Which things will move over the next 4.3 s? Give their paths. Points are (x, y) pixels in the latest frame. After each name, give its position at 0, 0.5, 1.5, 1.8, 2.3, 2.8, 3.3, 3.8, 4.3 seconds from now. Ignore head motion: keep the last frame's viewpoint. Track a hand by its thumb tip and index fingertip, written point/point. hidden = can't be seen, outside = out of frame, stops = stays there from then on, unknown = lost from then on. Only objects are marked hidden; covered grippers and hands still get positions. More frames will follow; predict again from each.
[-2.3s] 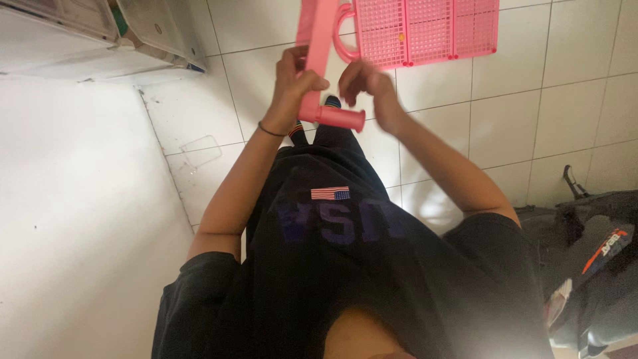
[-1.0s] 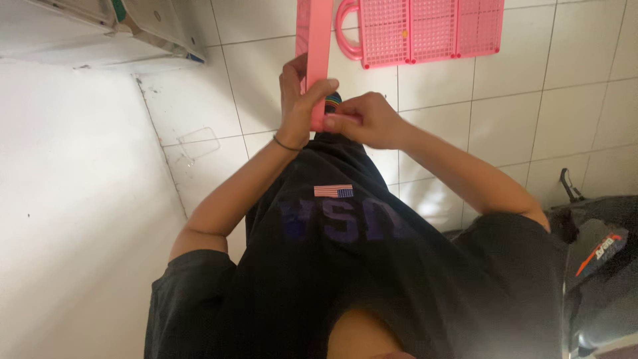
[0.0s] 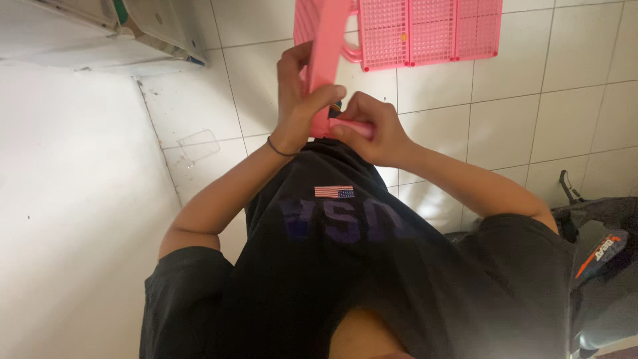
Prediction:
pink lattice shelf panel: (321, 52) (292, 47) (271, 50) (258, 65) (258, 105) (260, 106) (270, 57) (289, 69) (294, 75)
short pink plastic leg: (352, 129) (330, 113) (309, 99) (296, 120) (305, 161) (307, 159) (306, 104) (320, 127) (325, 131)
left hand: (336, 93)/(310, 54) (302, 78)/(290, 48) (281, 87)/(271, 75) (269, 112)/(256, 101) (275, 159)/(271, 150) (279, 158)/(269, 151) (289, 96)/(275, 81) (305, 108)/(287, 89) (307, 112)/(290, 92)
right hand: (338, 129)/(348, 126) (367, 58)/(319, 94) (332, 70)/(334, 73) (330, 50)/(333, 50) (322, 39)/(329, 36) (321, 34)/(327, 33) (330, 24)/(324, 19) (332, 39)/(330, 29) (327, 53)/(324, 39)

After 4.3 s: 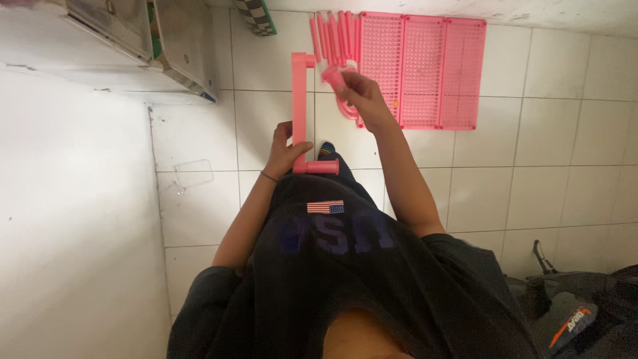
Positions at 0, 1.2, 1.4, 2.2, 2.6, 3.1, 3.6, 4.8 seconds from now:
pink lattice shelf panel: (299, 110) (303, 127) (311, 128) (305, 128) (300, 126) (299, 122) (301, 117) (293, 125)
short pink plastic leg: (323, 168) (317, 181) (311, 183) (294, 182) (295, 182) (287, 184) (282, 185) (285, 194)
short pink plastic leg: (336, 80) (337, 92) (338, 95) (339, 100) (327, 101) (323, 100) (326, 98) (328, 106)
left hand: (308, 146)/(293, 125) (305, 161)/(294, 121) (303, 153)/(297, 115) (293, 145)/(294, 109) (300, 107)/(295, 83) (294, 88)/(295, 90) (297, 92)/(296, 83) (310, 99)/(306, 90)
right hand: (337, 90)/(335, 78) (337, 102)/(342, 89) (336, 103)/(343, 91) (335, 110)/(343, 99) (321, 110)/(330, 96) (317, 109)/(323, 90) (318, 105)/(327, 89) (320, 111)/(335, 100)

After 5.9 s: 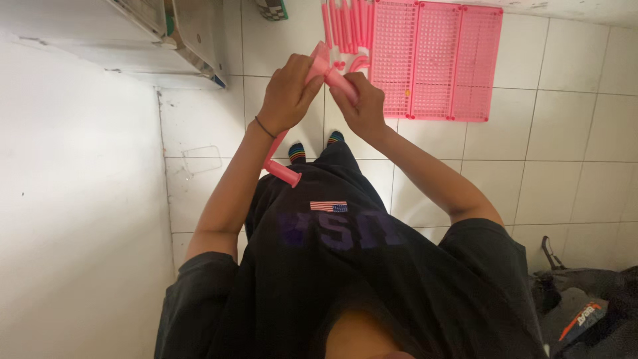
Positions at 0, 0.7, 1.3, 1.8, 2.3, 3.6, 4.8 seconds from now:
pink lattice shelf panel: (304, 90) (318, 109) (325, 88) (313, 97) (302, 79) (289, 76) (285, 83)
short pink plastic leg: (284, 174) (318, 177) (383, 132) (406, 144) hidden (309, 39) (299, 35)
short pink plastic leg: (342, 85) (346, 90) (388, 138) (413, 168) hidden (337, 61) (326, 51)
left hand: (321, 80)/(315, 66) (330, 100)/(318, 82) (346, 147)/(341, 138) (298, 78)/(280, 85) (323, 115)/(302, 105) (296, 109)/(277, 108) (297, 114)/(276, 113)
right hand: (335, 90)/(344, 82) (342, 56)/(339, 67) (339, 106)/(344, 107) (362, 157)/(361, 150) (330, 111)/(337, 99) (348, 88)/(350, 84) (344, 67)/(348, 63)

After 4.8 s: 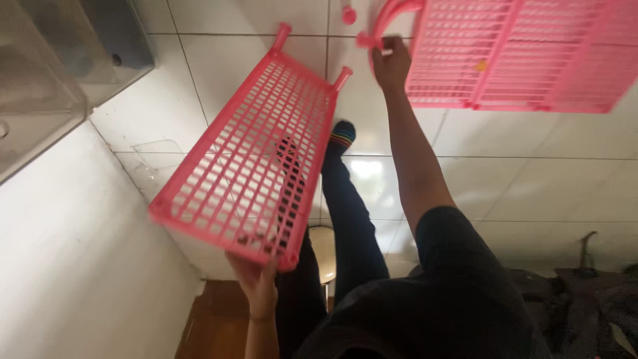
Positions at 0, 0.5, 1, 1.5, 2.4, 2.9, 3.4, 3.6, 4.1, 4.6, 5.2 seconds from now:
pink lattice shelf panel: (254, 160) (249, 250) outside outside outside outside (311, 305) (320, 253) (307, 139) (292, 108) (283, 104)
short pink plastic leg: (281, 37) (282, 190) hidden hidden hidden hidden (300, 257) (314, 181) (307, 6) outside outside
short pink plastic leg: (342, 78) (336, 236) outside outside outside (332, 345) (350, 293) (368, 225) (346, 71) (324, 15) (307, 15)
short pink plastic leg: (373, 41) (366, 242) outside outside outside outside (384, 330) (396, 309) (358, 240) (353, 195) (351, 185)
short pink plastic leg: (349, 15) (349, 15) (349, 15) (349, 15) (349, 15) (349, 15) (349, 15) (349, 15) (349, 15) outside (356, 6)
left hand: (274, 259)/(237, 234) (272, 299)/(242, 276) outside outside outside outside/(299, 350) (296, 310)/(276, 278) (304, 276)/(273, 254) (295, 220)/(271, 211) (287, 205)/(261, 196) (282, 189)/(261, 181)
right hand: (375, 47)/(385, 40) (361, 239)/(350, 225) outside outside outside outside (305, 319)/(309, 304) (315, 306)/(315, 287) (380, 81)/(388, 73) (359, 1)/outside (362, 11)/(365, 1)

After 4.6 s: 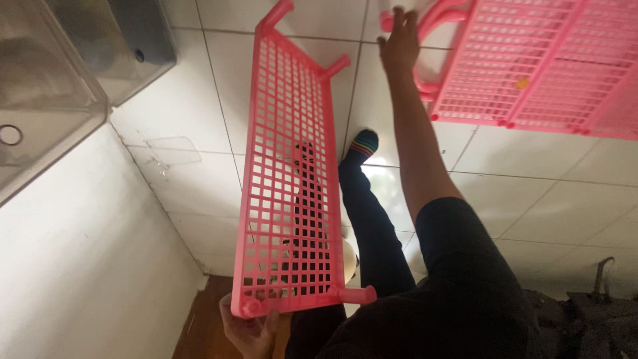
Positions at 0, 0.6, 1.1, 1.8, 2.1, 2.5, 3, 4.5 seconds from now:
pink lattice shelf panel: (289, 175) (267, 211) outside outside outside outside outside outside
short pink plastic leg: (277, 13) (247, 26) (256, 305) outside outside outside outside hidden
short pink plastic leg: (337, 67) (316, 82) (321, 250) outside outside outside outside hidden
short pink plastic leg: (357, 295) outside outside outside outside outside outside outside
short pink plastic leg: (389, 21) (377, 42) (351, 242) outside outside outside outside hidden
left hand: (274, 304)/(243, 291) (269, 297)/(244, 279) outside outside outside outside outside outside
right hand: (380, 38)/(398, 7) (384, 58)/(389, 48) outside outside outside outside outside outside

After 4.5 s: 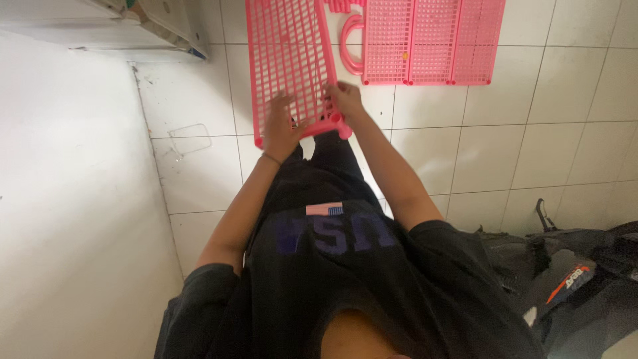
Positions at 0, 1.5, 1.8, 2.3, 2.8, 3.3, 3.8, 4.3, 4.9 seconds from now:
pink lattice shelf panel: (291, 62) (284, 49) (270, 81) (251, 88) (259, 81) (254, 67) (196, 93) (196, 93) (177, 98)
short pink plastic leg: hidden hidden hidden hidden hidden (214, 100) (166, 115) (166, 115) hidden
short pink plastic leg: (342, 130) hidden hidden hidden (289, 59) (279, 46) (216, 77) (216, 77) (187, 70)
short pink plastic leg: hidden hidden hidden hidden hidden (256, 14) (206, 52) (206, 52) hidden
clear plastic sheet: (189, 139) (189, 139) (189, 139) hidden hidden hidden (205, 117) (218, 187) (207, 197)
left hand: (309, 120)/(292, 98) (276, 122)/(267, 117) (280, 158)/(266, 156) (283, 168)/(269, 168) (273, 158)/(261, 155) (246, 141)/(233, 134) (246, 129)/(233, 117) (258, 191)/(247, 192) (265, 129)/(262, 131)
right hand: (326, 88)/(325, 91) (322, 118)/(322, 114) (319, 145)/(321, 143) (299, 126)/(301, 126) (304, 113)/(304, 115) (305, 100)/(307, 103) (236, 117)/(224, 109) (307, 90)/(313, 90) (279, 114)/(287, 105)

